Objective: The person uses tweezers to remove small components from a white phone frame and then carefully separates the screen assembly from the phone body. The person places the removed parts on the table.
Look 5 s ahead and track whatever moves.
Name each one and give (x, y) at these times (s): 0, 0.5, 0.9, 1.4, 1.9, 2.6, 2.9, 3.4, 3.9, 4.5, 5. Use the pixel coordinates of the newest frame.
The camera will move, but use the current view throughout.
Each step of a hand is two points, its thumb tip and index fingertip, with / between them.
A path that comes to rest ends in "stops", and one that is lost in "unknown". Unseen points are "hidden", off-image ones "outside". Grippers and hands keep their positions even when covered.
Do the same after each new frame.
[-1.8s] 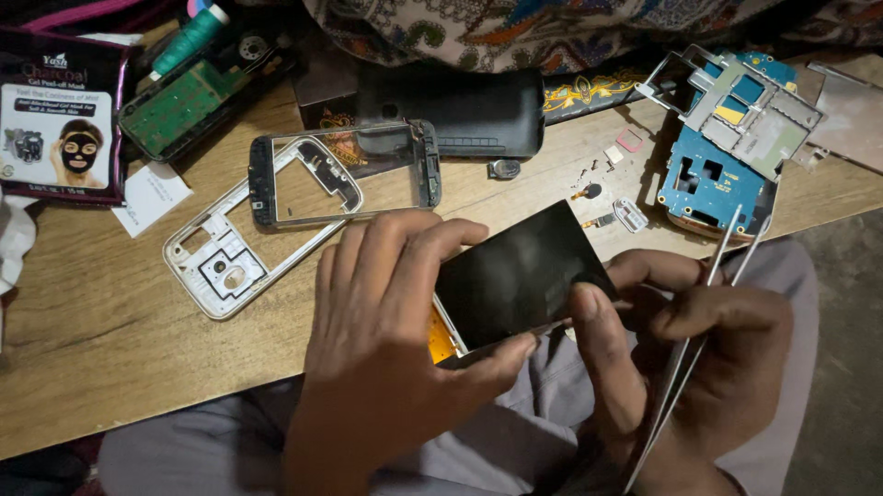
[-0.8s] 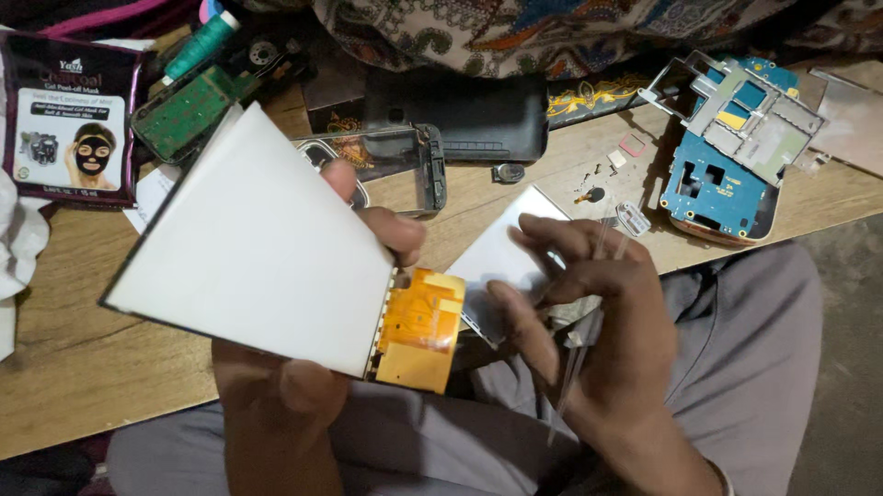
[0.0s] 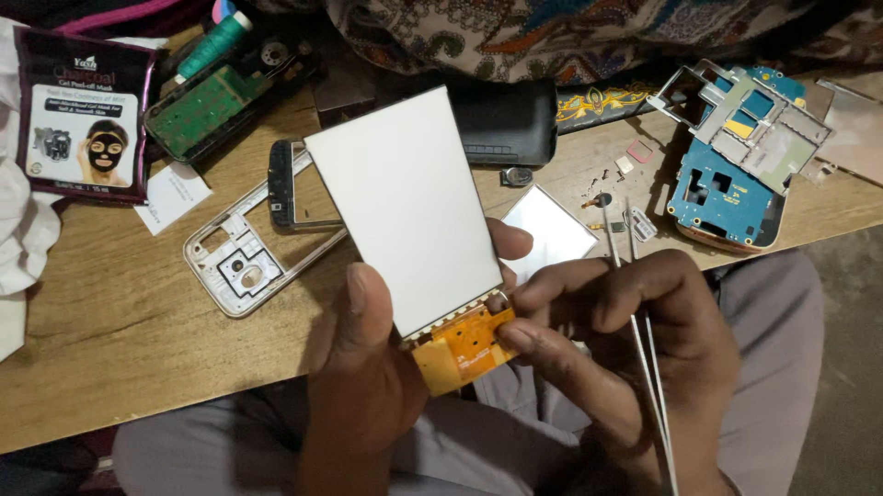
LCD panel with orange flex cable: (411, 227) (448, 224) (586, 305) (513, 248) (437, 227) (445, 231) (476, 240) (544, 268) (469, 241) (446, 221) (339, 220)
metal tweezers: (644, 344) (691, 341) (814, 334) (838, 367) (668, 409) (714, 397) (772, 360) (789, 338) (735, 412) (872, 319) (706, 319)
iridescent translucent film sheet: hidden hidden hidden (516, 234) (432, 213) (440, 217) (513, 232) (595, 291) (499, 404) (686, 245) (531, 258)
left hand: (341, 265)/(458, 238) (378, 253)/(491, 242) (540, 332)/(586, 332) (449, 284)/(552, 288) (392, 242)/(494, 240) (402, 244)/(502, 259) (470, 268)/(509, 274) (543, 312)/(554, 334) (425, 252)/(528, 271) (411, 233)/(464, 257) (321, 239)/(412, 218)
right hand: (538, 329)/(600, 310) (586, 325)/(663, 315) (719, 311)/(782, 321) (646, 406)/(724, 384) (587, 438)/(665, 457) (594, 425)/(676, 428) (690, 392)/(729, 357) (662, 298)/(740, 323) (639, 436)/(660, 440) (753, 254)/(759, 248) (619, 252)/(683, 272)

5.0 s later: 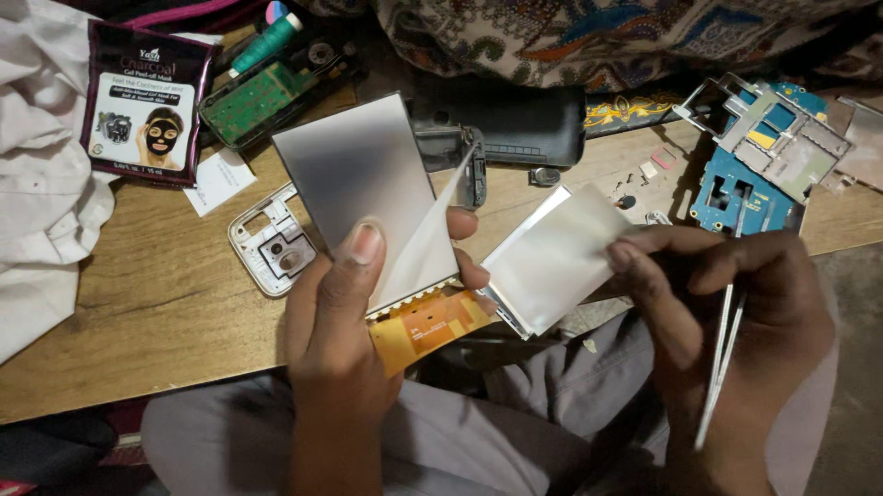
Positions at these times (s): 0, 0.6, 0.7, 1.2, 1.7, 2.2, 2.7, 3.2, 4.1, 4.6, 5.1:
LCD panel with orange flex cable: (373, 214) (389, 215) (384, 215) (439, 228) (620, 350) (610, 345) (567, 295) (454, 251) (535, 274) (444, 253) (538, 315)
metal tweezers: (724, 324) (679, 312) (678, 313) (705, 333) (830, 355) (816, 352) (829, 347) (713, 408) (806, 366) (741, 420) (788, 386)
left hand: (358, 231)/(440, 216) (376, 227)/(450, 231) (377, 229)/(453, 235) (429, 261)/(456, 266) (586, 385)/(595, 402) (572, 375)/(577, 391) (535, 329)/(557, 330) (401, 278)/(490, 295) (464, 319)/(558, 312) (358, 260)/(501, 248) (438, 357)/(547, 316)
right hand: (639, 256)/(703, 277) (603, 255)/(659, 277) (599, 260)/(656, 275) (626, 260)/(698, 273) (719, 296)/(781, 324) (663, 313)/(730, 303) (655, 379)/(773, 322) (652, 437)/(692, 436) (696, 413)/(747, 388) (664, 449)/(698, 439) (674, 409)/(700, 376)

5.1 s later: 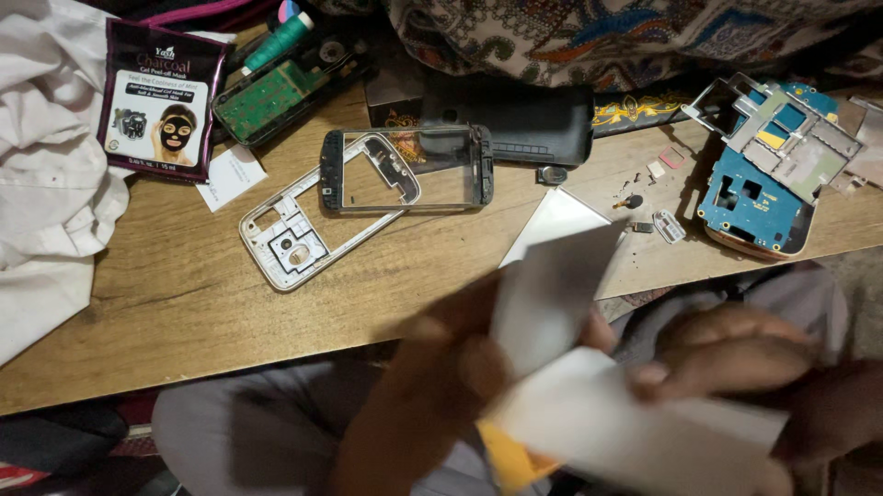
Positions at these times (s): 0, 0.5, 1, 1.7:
LCD panel with orange flex cable: (549, 310) (368, 235) (460, 248) (552, 224)
metal tweezers: (798, 381) (841, 351) (693, 406) (778, 362)
left hand: (451, 349)/(556, 311) (260, 266)/(414, 229) (392, 262)/(498, 235) (523, 289)/(497, 207)
right hand: (685, 402)/(711, 369) (717, 300)/(783, 328) (531, 351)/(650, 332) (662, 306)/(742, 328)

